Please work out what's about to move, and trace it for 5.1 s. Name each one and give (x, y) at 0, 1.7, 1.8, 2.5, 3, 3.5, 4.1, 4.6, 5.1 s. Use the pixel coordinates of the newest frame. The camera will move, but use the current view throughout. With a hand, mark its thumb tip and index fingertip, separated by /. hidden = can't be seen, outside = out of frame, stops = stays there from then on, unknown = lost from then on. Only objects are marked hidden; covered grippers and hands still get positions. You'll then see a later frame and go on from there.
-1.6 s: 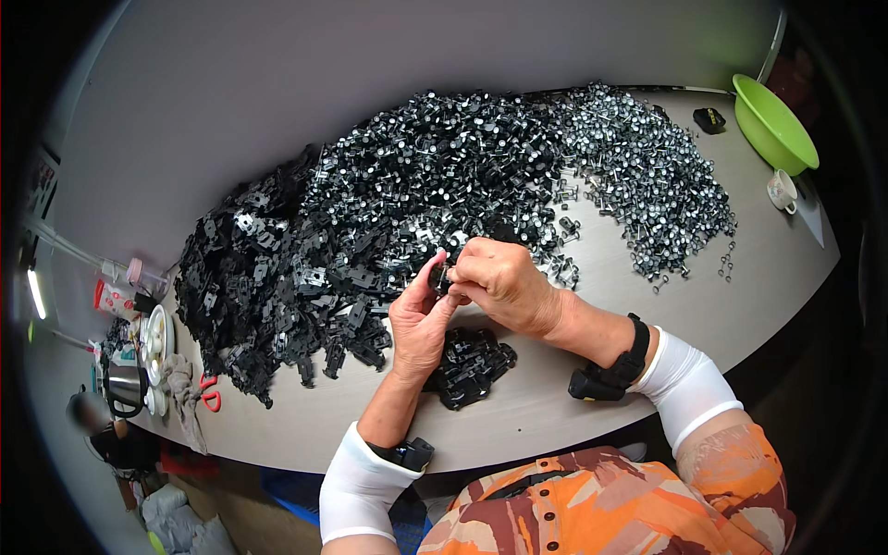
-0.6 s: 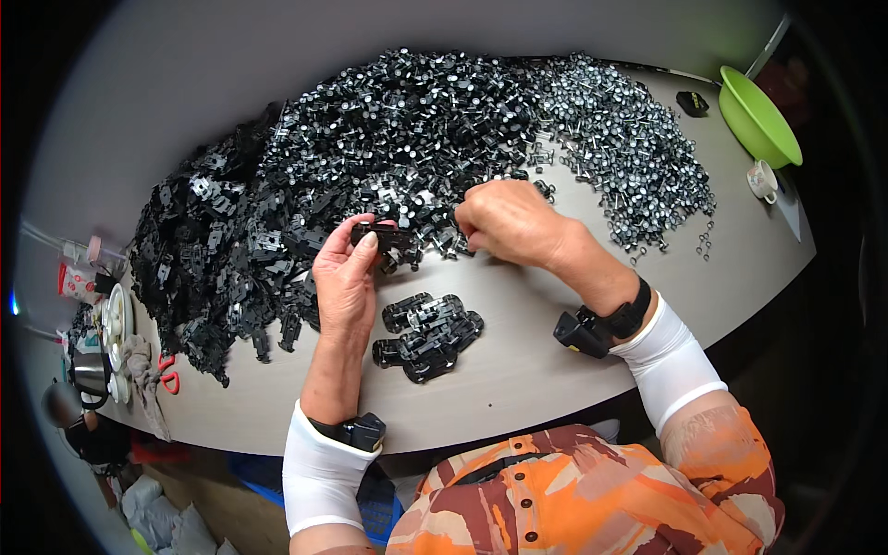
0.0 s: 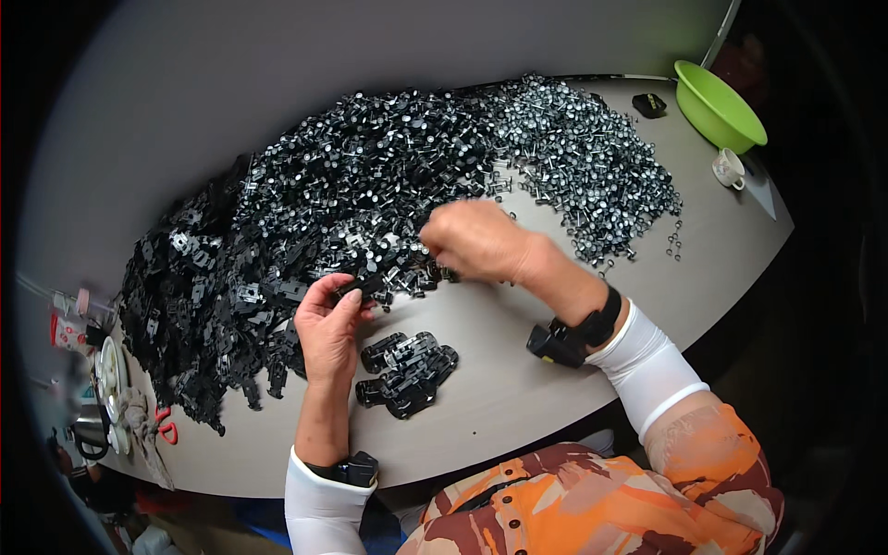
black toy car chassis: (359, 289) (375, 291) (376, 292) (389, 300) (381, 305) (394, 296) (422, 388) stops
black toy car chassis: hidden hidden hidden hidden hidden hidden (295, 325) (311, 358) (296, 323)
left hand: (355, 291)/(350, 276) (372, 293)/(377, 284) (372, 292)/(378, 284) (381, 300)/(388, 296) (373, 301)/(384, 297) (371, 293)/(374, 280) (289, 330)/(287, 323) (294, 350)/(284, 353) (294, 318)/(285, 310)
right hand: (452, 252)/(448, 254) (402, 292)/(375, 259) (401, 292)/(374, 260) (414, 301)/(399, 283) (410, 306)/(389, 285) (417, 305)/(404, 280) (387, 311)/(386, 302) (356, 293)/(354, 291) (373, 299)/(361, 296)

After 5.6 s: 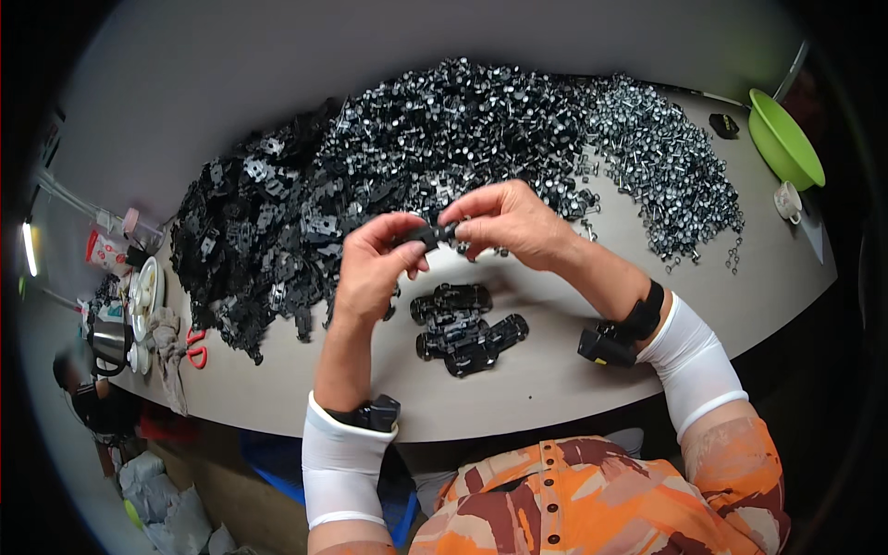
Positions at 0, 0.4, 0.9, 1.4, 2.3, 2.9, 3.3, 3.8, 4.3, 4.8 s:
black toy car chassis: (418, 239) (428, 228) (437, 242) (423, 234) (442, 246) (436, 255) (412, 236) (422, 246) (439, 242) (438, 244)
left hand: (424, 247)/(423, 225) (425, 244)/(419, 214) (433, 251)/(436, 235) (431, 244)/(417, 209) (462, 260)/(453, 222) (444, 258)/(450, 245) (399, 227)/(407, 226) (418, 234)/(421, 230) (434, 242)/(436, 229) (433, 244)/(430, 235)
right hand: (459, 229)/(447, 224) (462, 222)/(449, 219) (465, 230)/(454, 223) (458, 232)/(452, 230) (463, 256)/(469, 248) (453, 274)/(456, 248) (503, 230)/(507, 226) (548, 248)/(551, 243) (597, 248)/(592, 238) (552, 240)/(555, 237)

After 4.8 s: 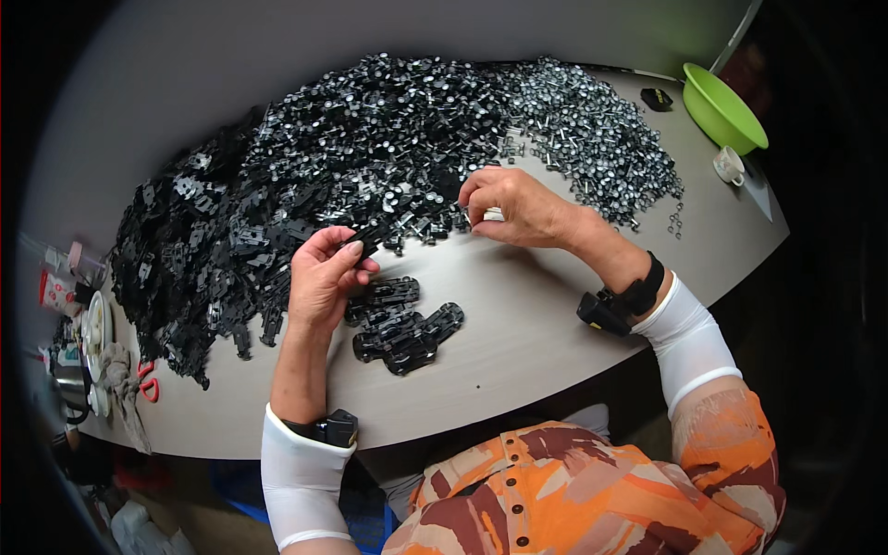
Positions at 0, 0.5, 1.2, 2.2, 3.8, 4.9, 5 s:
stack of assembled toy car chassis: (398, 323) (398, 323) (398, 323) (384, 344) hidden hidden hidden
blue plastic crate: (302, 499) (302, 499) (302, 499) (302, 499) (302, 499) (313, 468) (319, 462)
left hand: (358, 243)/(355, 235) (368, 242)/(364, 236) (361, 240)/(365, 234) (346, 302)/(362, 291) (399, 415)/(382, 408) (407, 496)/(382, 479) (406, 504)/(384, 491)
right hand: (481, 225)/(484, 222) (405, 246)/(376, 214) (391, 250)/(379, 206) (430, 366)/(371, 288) (403, 365)/(366, 360) (415, 361)/(361, 354) (413, 363)/(361, 355)

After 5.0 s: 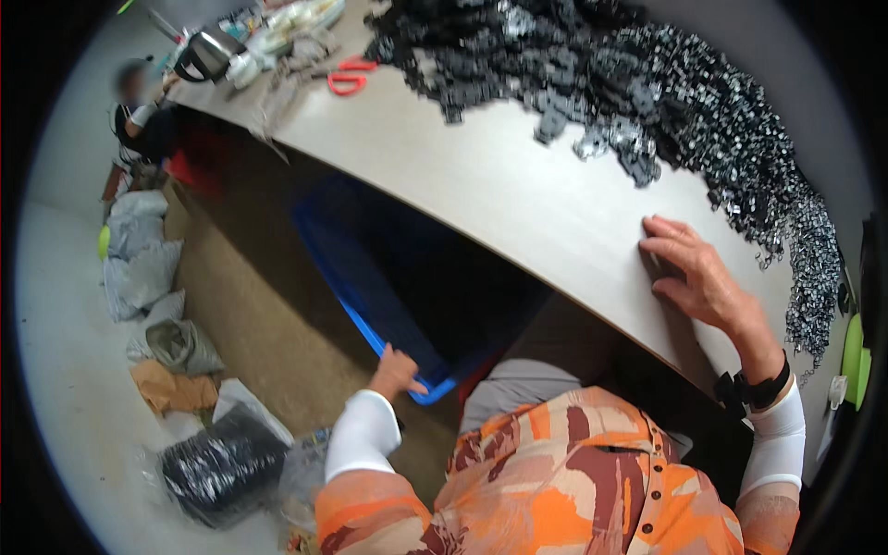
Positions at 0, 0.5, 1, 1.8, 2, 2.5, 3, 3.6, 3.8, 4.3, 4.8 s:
blue plastic crate: (413, 289) (391, 295) (420, 306) stops
black toy car chassis: hidden hidden hidden (658, 197) (658, 192) (680, 188) (685, 180) (681, 180) (700, 233) (705, 219) (710, 225)
small wheeled axle: hidden hidden hidden hidden hidden hidden hidden hidden (749, 264) (742, 255) (724, 227)
left hand: (430, 389)/(420, 361) (443, 382)/(434, 372) (605, 163)/(632, 152) (650, 193)/(650, 191) (655, 186)/(655, 186) (672, 173)/(675, 172) (676, 180)/(679, 163) (680, 175)/(684, 176) (696, 222)/(700, 225) (703, 211)/(706, 215) (703, 219)/(704, 225)
right hand: (664, 287)/(647, 242) (652, 282)/(640, 251) (727, 274)/(722, 253) (699, 202)/(707, 202) (702, 203)/(702, 183) (703, 190)/(693, 185) (706, 193)/(699, 191) (750, 238)/(750, 236) (757, 270)/(760, 263) (744, 271)/(747, 247) (724, 244)/(738, 223)

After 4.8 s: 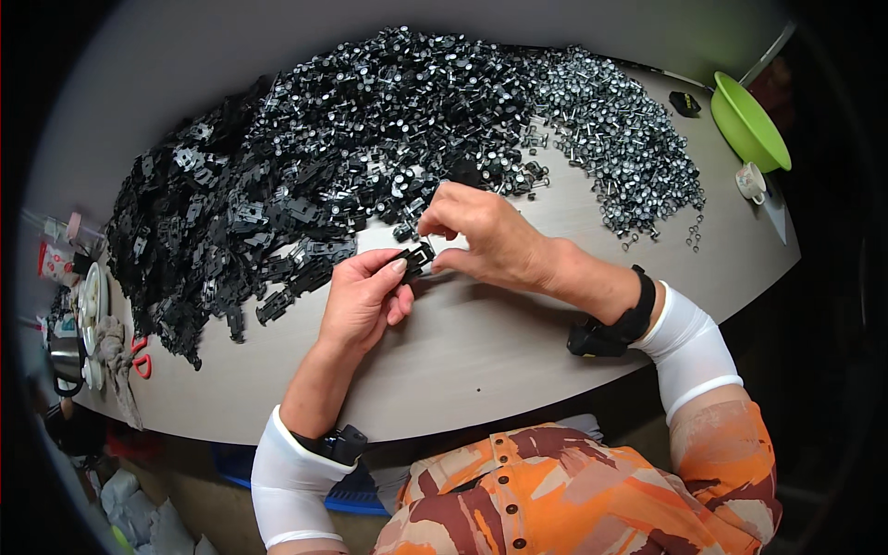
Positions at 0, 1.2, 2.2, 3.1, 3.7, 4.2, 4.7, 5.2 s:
black toy car chassis: (413, 259) (283, 219) (309, 219) (355, 225) (366, 230) (356, 224) (365, 226) (350, 241)
small motor with wheeled axle: hidden hidden (400, 248) (365, 220) (369, 222) (371, 224) (372, 225) hidden
left hand: (404, 259)/(415, 256) (259, 214)/(273, 194) (302, 217)/(313, 194) (369, 246)/(356, 197) (382, 254)/(370, 203) (376, 244)/(362, 197) (385, 247)/(372, 201) (345, 227)/(356, 224)
right hand: (446, 258)/(437, 231) (380, 265)/(373, 260) (414, 234)/(421, 223) (377, 228)/(393, 222) (389, 248)/(395, 235) (375, 228)/(391, 222) (375, 236)/(391, 228) (379, 239)/(387, 237)

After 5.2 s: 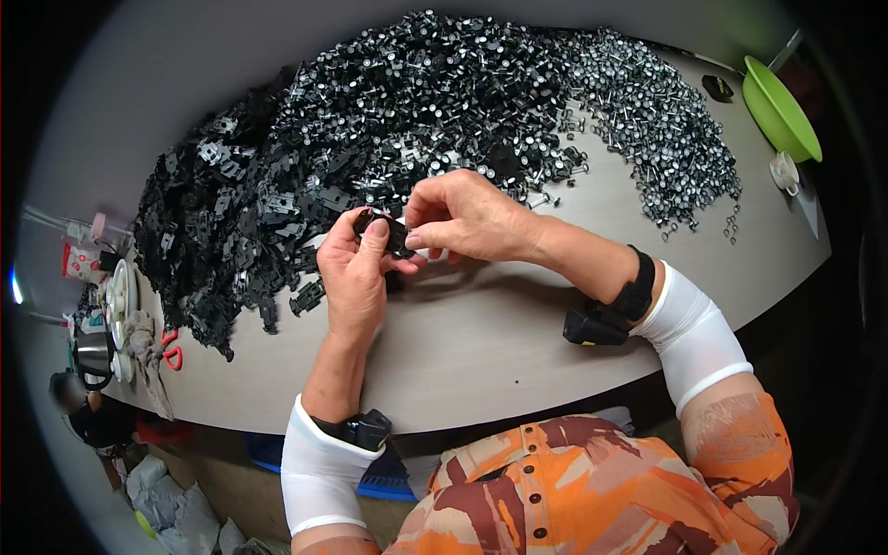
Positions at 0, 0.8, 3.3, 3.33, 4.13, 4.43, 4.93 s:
black toy car chassis: (386, 233) (444, 308) stops
black toy car chassis: hidden (389, 236) (384, 220) (384, 221) (378, 217) (370, 214) (388, 213)
small motor with wheeled axle: hidden hidden hidden hidden (438, 245) (441, 249) (396, 212)
left hand: (380, 218)/(391, 214) (380, 247)/(381, 230) (385, 217)/(391, 198) (386, 216)/(391, 198) (378, 213)/(380, 192) (369, 212)/(365, 182) (413, 233)/(386, 174)
right hand: (416, 229)/(424, 226) (559, 192)/(550, 183) (480, 197)/(477, 196) (479, 196)/(473, 196) (438, 230)/(440, 238) (457, 239)/(448, 230) (410, 211)/(414, 202)

